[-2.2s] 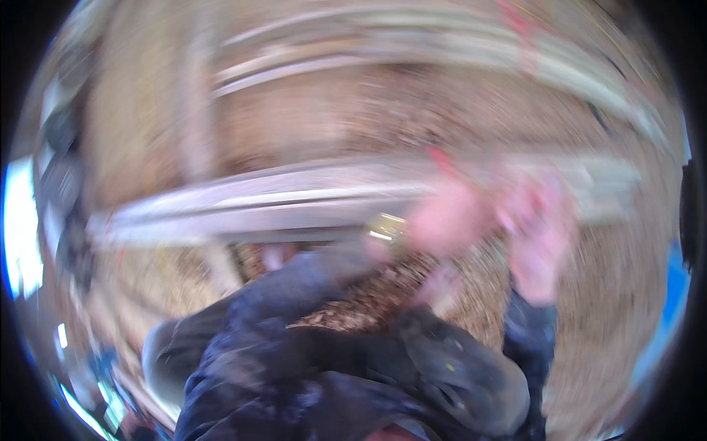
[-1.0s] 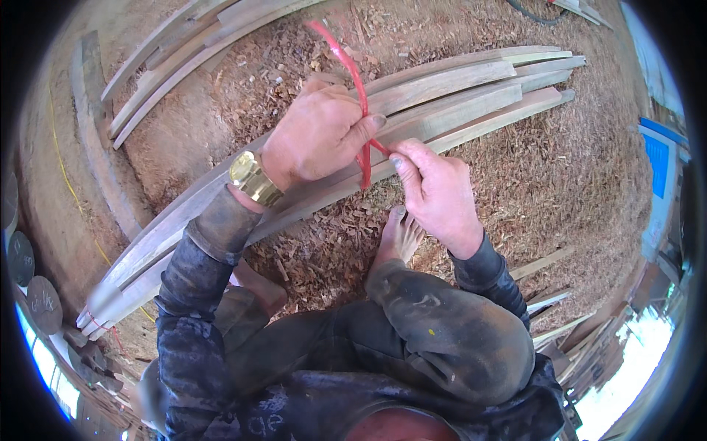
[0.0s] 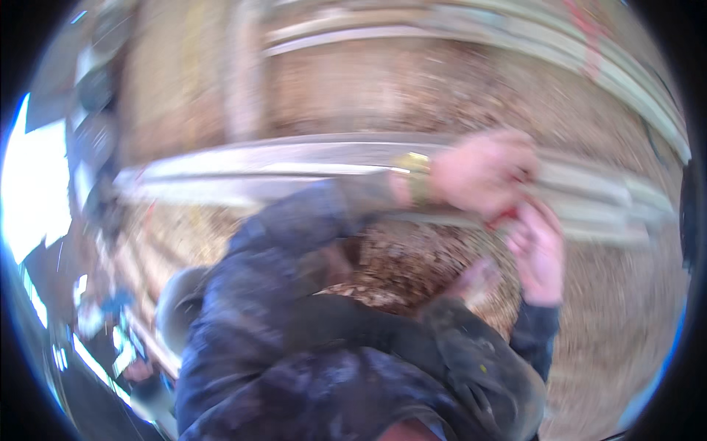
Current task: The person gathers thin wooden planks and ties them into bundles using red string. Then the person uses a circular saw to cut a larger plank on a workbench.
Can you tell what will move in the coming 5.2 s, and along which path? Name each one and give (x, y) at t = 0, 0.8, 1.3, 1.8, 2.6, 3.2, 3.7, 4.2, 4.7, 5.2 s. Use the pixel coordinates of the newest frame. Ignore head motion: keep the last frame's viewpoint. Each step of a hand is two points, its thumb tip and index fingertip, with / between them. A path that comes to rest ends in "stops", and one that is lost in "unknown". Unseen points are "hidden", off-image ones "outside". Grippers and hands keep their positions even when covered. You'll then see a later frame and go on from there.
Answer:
red plastic string: (511, 213) (512, 182) (518, 209) (519, 205) (507, 223) (511, 217) (517, 211) (515, 225) (566, 267) (534, 224)
bundle of thin wooden planks: (381, 171) (381, 171) (381, 171) (443, 193) (454, 199) (431, 196) (421, 197) (476, 208) (375, 261) (375, 261)
left hand: (518, 193)/(529, 180) (492, 143)/(481, 146) (554, 133)/(538, 162) (539, 136)/(517, 159) (476, 101)/(473, 123) (510, 129)/(514, 138) (500, 124)/(497, 137) (481, 112)/(480, 124) (589, 294)/(577, 262) (510, 247)/(515, 228)
right hand: (524, 206)/(515, 194) (524, 235)/(524, 218) (559, 190)/(540, 210) (521, 248)/(521, 259) (514, 302)/(525, 314) (532, 291)/(538, 301) (563, 267)/(557, 272) (544, 286)/(541, 290) (537, 278)/(556, 240) (567, 223)/(548, 230)

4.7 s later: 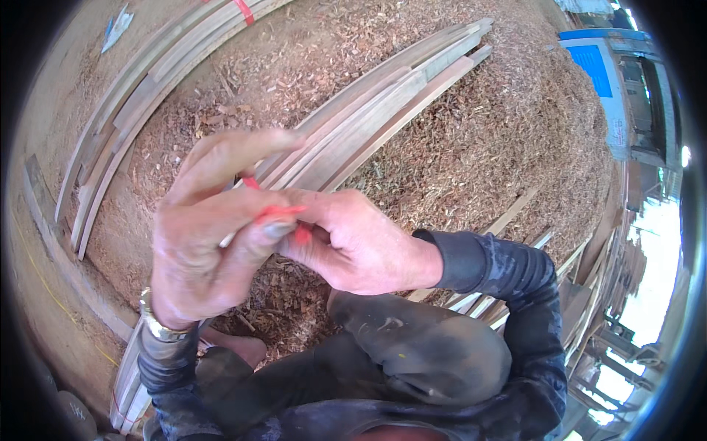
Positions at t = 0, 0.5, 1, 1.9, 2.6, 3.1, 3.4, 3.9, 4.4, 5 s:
red plastic string: (282, 214) (262, 192) (265, 202) (270, 206) (248, 201) (253, 220) (250, 210) (260, 194) (269, 204) (269, 190)
left hand: (299, 219)/(279, 201) (298, 220)/(278, 208) (290, 211)/(278, 206) (288, 188)/(277, 183) (293, 191)/(288, 192) (282, 203)/(269, 200) (278, 205)/(270, 208) (304, 198)/(295, 201) (293, 202)/(289, 207) (313, 199)/(309, 208)
right hand: (291, 241)/(262, 202) (268, 171)/(269, 194) (271, 107)/(253, 142) (311, 184)/(303, 190) (256, 192)/(258, 190) (278, 206)/(268, 209) (275, 207)/(268, 206) (271, 196)/(274, 194) (277, 199)/(273, 190) (249, 175)/(240, 169)

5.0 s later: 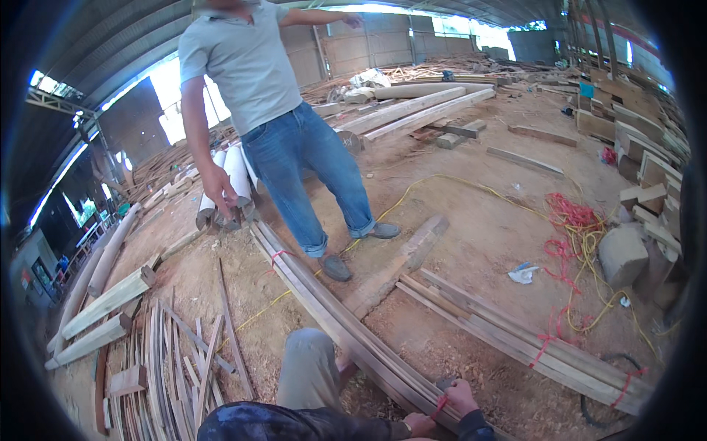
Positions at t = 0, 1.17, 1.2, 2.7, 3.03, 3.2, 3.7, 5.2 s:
red plastic string: (441, 404) (446, 390) (445, 391) (446, 394) (446, 394) (446, 394) hidden hidden
left hand: (431, 429)/(424, 429) (444, 423)/(442, 422) (444, 425)/(442, 424) (270, 386)/(263, 383) (283, 384)/(282, 386) (280, 346)/(280, 354) (235, 325)/(231, 331) (458, 132)/(458, 140)
right hand: (445, 393)/(447, 388) (462, 368)/(460, 376) (466, 368)/(464, 375) unknown

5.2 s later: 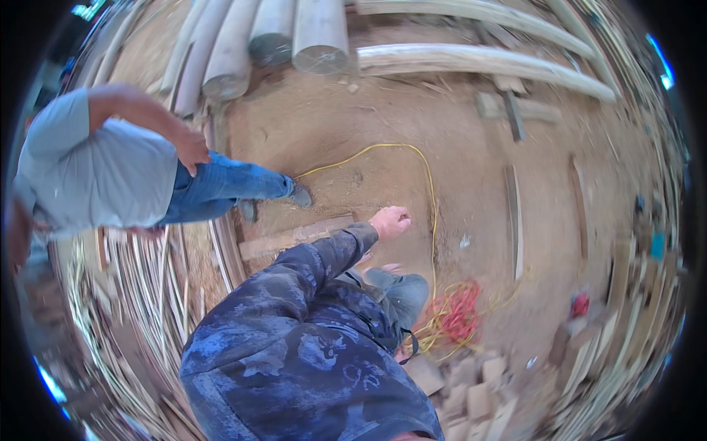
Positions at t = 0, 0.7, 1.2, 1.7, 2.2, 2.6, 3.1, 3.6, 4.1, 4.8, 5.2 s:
left hand: (407, 223)/(405, 221) (380, 217)/(376, 222) (499, 74)/(497, 78) (541, 125)/(536, 127) (587, 118)/(584, 119) (601, 112)/(596, 112) (594, 105)/(592, 105) (636, 134)/(634, 134) (612, 107)/(610, 107) (629, 100)/(627, 100) (628, 110)/(627, 113)
right hand: (396, 348)/(395, 346) (515, 234)/(512, 233) (501, 249)/(495, 251) (573, 200)/(567, 200) (604, 193)/(600, 193) (614, 173)/(611, 172) (635, 189)/(632, 190) (624, 178)/(622, 178) (650, 164)/(649, 164) (638, 150)/(637, 151) (644, 125)/(643, 125)

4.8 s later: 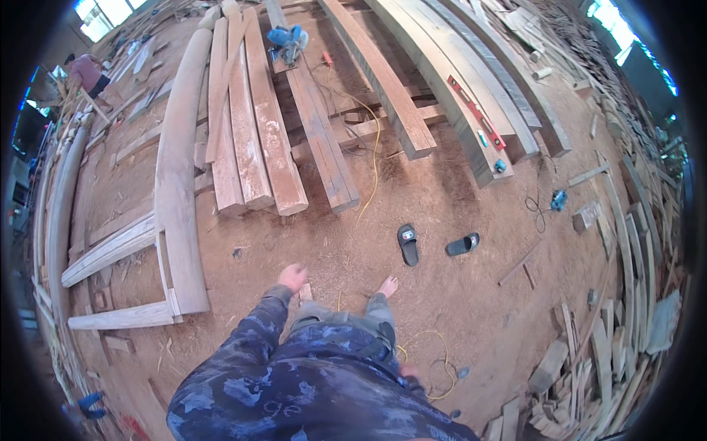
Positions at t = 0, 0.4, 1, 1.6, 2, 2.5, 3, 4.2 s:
left hand: (306, 271)/(302, 273) (289, 309)/(289, 316) (269, 241)/(270, 250) (247, 121)/(247, 129) (274, 42)/(261, 52) (282, 42)/(271, 46) (279, 43)/(269, 47) (274, 42)/(268, 46)
right hand: (395, 366)/(394, 366) (498, 254)/(497, 255) (444, 215)/(444, 218) (355, 96)/(355, 100) (302, 49)/(312, 54) (303, 38)/(302, 46) (300, 41)/(300, 46) (299, 44)/(299, 46)

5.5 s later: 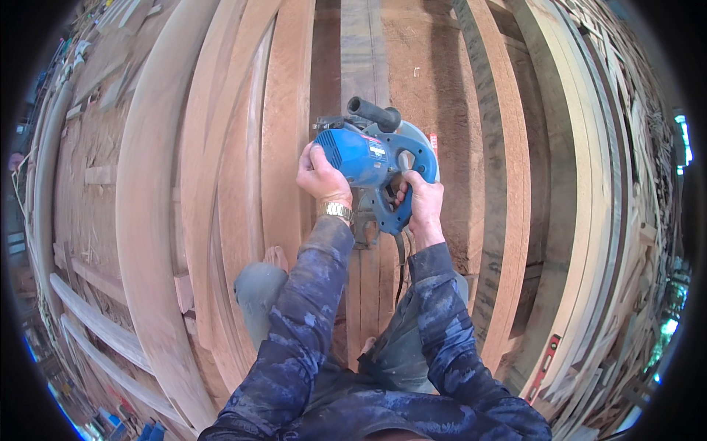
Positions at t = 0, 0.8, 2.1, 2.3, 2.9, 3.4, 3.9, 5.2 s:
blue circular saw: (376, 163) (374, 157) (376, 118) (376, 115) (382, 117) (385, 128) (368, 141) (380, 129)
left hand: (313, 145)/(318, 141) (308, 138)/(322, 141) (317, 87)/(329, 94) (316, 85)/(329, 91) (322, 87)/(330, 92) (326, 99)/(333, 103) (304, 118)/(323, 122) (317, 105)/(337, 112)
right hand: (406, 171)/(406, 178) (403, 165)/(402, 173) (405, 114)/(404, 123) (404, 111)/(403, 120) (406, 112)/(407, 120) (414, 123)/(412, 129) (396, 134)/(395, 142) (410, 122)/(410, 129)

